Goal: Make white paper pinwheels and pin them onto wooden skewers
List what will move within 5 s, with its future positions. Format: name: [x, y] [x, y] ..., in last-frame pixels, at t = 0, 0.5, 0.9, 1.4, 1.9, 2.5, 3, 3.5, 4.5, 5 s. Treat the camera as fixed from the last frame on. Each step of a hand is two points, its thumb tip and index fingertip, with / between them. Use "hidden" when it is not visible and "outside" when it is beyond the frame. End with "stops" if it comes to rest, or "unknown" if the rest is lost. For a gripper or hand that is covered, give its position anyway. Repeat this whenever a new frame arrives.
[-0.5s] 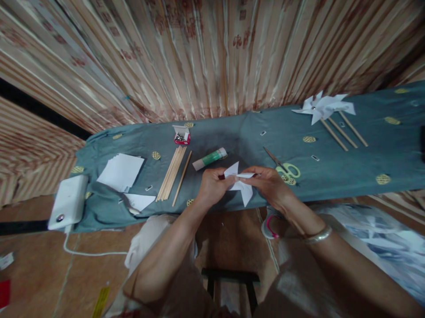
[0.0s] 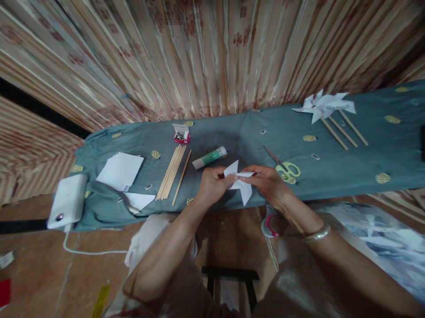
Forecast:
left hand: [241, 177]/[235, 180] [243, 173]/[236, 175] [244, 172]/[237, 173] [241, 171]/[235, 169] [243, 172]/[237, 170] stops
right hand: [238, 179]/[240, 174] [239, 174]/[240, 171] [238, 175]/[240, 168] [246, 167]/[243, 164] [239, 172]/[238, 165] [238, 173]/[236, 165] [238, 173]/[236, 167] [240, 169]/[242, 163] [241, 169]/[243, 163] [239, 175]/[239, 164]

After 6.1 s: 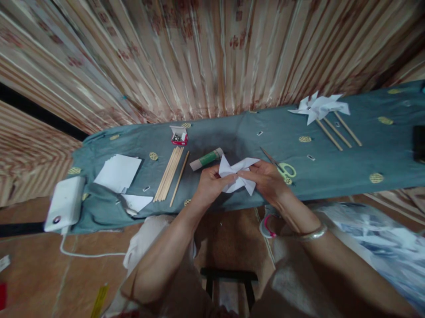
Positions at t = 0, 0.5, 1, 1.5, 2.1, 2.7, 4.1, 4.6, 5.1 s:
white paper pinwheel: [237, 174] [237, 171] [236, 169] [231, 168] [236, 167] [237, 168] [240, 189] stops
wooden skewer: [179, 179] [179, 179] [179, 179] [179, 179] [180, 173] [181, 167] [229, 189] stops
left hand: [242, 176]/[235, 174] [241, 172]/[235, 171] [239, 169]/[234, 170] [235, 165]/[232, 169] [197, 151]/[202, 153] [183, 165]/[188, 164] [239, 186]/[238, 183] [239, 191]/[240, 188] [241, 187]/[239, 192]
right hand: [237, 172]/[237, 166] [237, 170]/[238, 164] [235, 168]/[236, 162] [232, 166]/[233, 162] [237, 163]/[239, 159] [238, 166]/[238, 160] [257, 184]/[252, 177] [258, 184]/[252, 173] [261, 185]/[255, 174]

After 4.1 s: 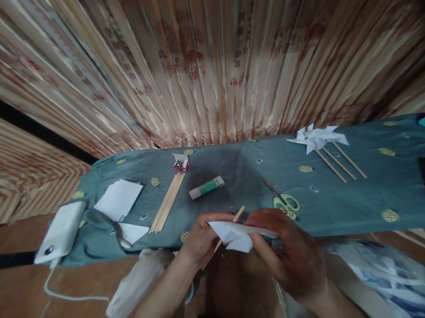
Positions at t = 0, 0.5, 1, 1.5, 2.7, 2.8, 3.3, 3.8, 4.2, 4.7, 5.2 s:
white paper pinwheel: [238, 235] [237, 232] [238, 233] [241, 216] [229, 217] [229, 218] [224, 230] stops
wooden skewer: [226, 232] [227, 232] [229, 233] hidden [227, 272] [227, 273] [226, 289] [227, 290] [227, 290] stops
left hand: [238, 228]/[237, 222] [238, 232]/[239, 229] [240, 229]/[239, 233] [238, 220]/[232, 233] [234, 236]/[228, 227] [234, 239]/[227, 230] [231, 252]/[229, 246] [231, 253]/[230, 247] stops
right hand: [255, 229]/[250, 223] [257, 229]/[249, 220] [260, 230]/[252, 221] [244, 211]/[245, 208] [231, 219]/[228, 205] [229, 221]/[227, 208] [225, 231]/[225, 221] [229, 229]/[225, 224] stops

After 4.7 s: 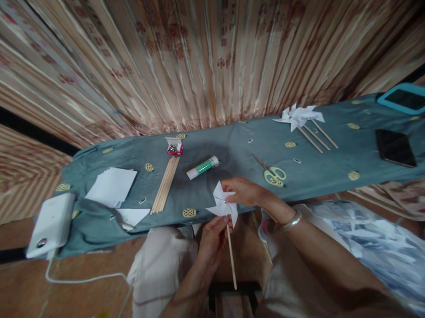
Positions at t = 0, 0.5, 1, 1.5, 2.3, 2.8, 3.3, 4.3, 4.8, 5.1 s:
white paper pinwheel: [224, 203] [224, 203] [224, 203] [224, 203] [223, 203] [223, 204] [224, 204] [235, 176] [237, 185] [232, 198]
wooden skewer: [230, 247] [232, 247] [234, 246] [234, 245] [234, 245] [236, 246] [233, 249] [233, 217] [243, 228] [241, 244]
left hand: [232, 218]/[231, 216] [232, 218]/[231, 216] [233, 218]/[232, 217] [232, 218]/[231, 216] [233, 216]/[231, 216] [233, 218]/[232, 217] [232, 220]/[232, 217] [239, 190]/[235, 187] [244, 200]/[240, 199] [241, 215]/[237, 212]
right hand: [228, 201]/[224, 197] [228, 201]/[224, 197] [227, 201]/[223, 197] [227, 200]/[222, 197] [227, 200]/[223, 197] [227, 200]/[225, 198] [227, 203]/[222, 199] [236, 178]/[230, 171] [238, 188]/[238, 180] [233, 200]/[237, 195]

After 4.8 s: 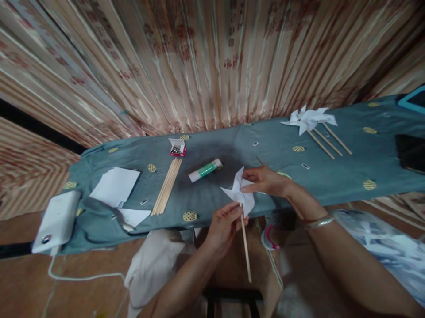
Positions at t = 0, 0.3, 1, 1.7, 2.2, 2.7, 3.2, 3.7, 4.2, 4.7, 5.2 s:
white paper pinwheel: [240, 191] [234, 204] [231, 209] [233, 209] [234, 209] [234, 208] [228, 171] [218, 149] [219, 143] [225, 144] [227, 144]
wooden skewer: [244, 237] [242, 254] [242, 254] [245, 253] [246, 252] [242, 256] [235, 215] [222, 183] [221, 177] [223, 177] [225, 179]
left hand: [247, 208]/[242, 205] [242, 223]/[239, 219] [241, 228]/[239, 226] [244, 226]/[241, 225] [243, 228]/[241, 226] [242, 229]/[239, 226] [237, 190]/[232, 188] [224, 164]/[221, 165] [224, 167]/[221, 166] [226, 169]/[223, 166] [229, 170]/[226, 167]
right hand: [241, 193]/[241, 185] [235, 206]/[240, 200] [236, 209]/[239, 205] [238, 209]/[238, 206] [238, 209]/[238, 207] [232, 212]/[231, 206] [256, 152]/[246, 156] [217, 194]/[222, 198] [215, 185]/[220, 190] [236, 157]/[234, 163] [233, 155]/[235, 162]

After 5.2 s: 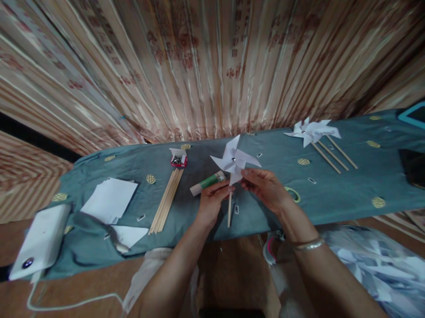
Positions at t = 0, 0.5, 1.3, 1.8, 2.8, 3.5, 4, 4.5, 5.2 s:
right hand: [241, 172]/[242, 179] [239, 174]/[240, 178] [241, 172]/[241, 181] [259, 165]/[259, 166] [252, 171]/[252, 175] [246, 174]/[248, 177] [245, 172]/[246, 181] [255, 169]/[256, 169] [248, 175]/[251, 180]

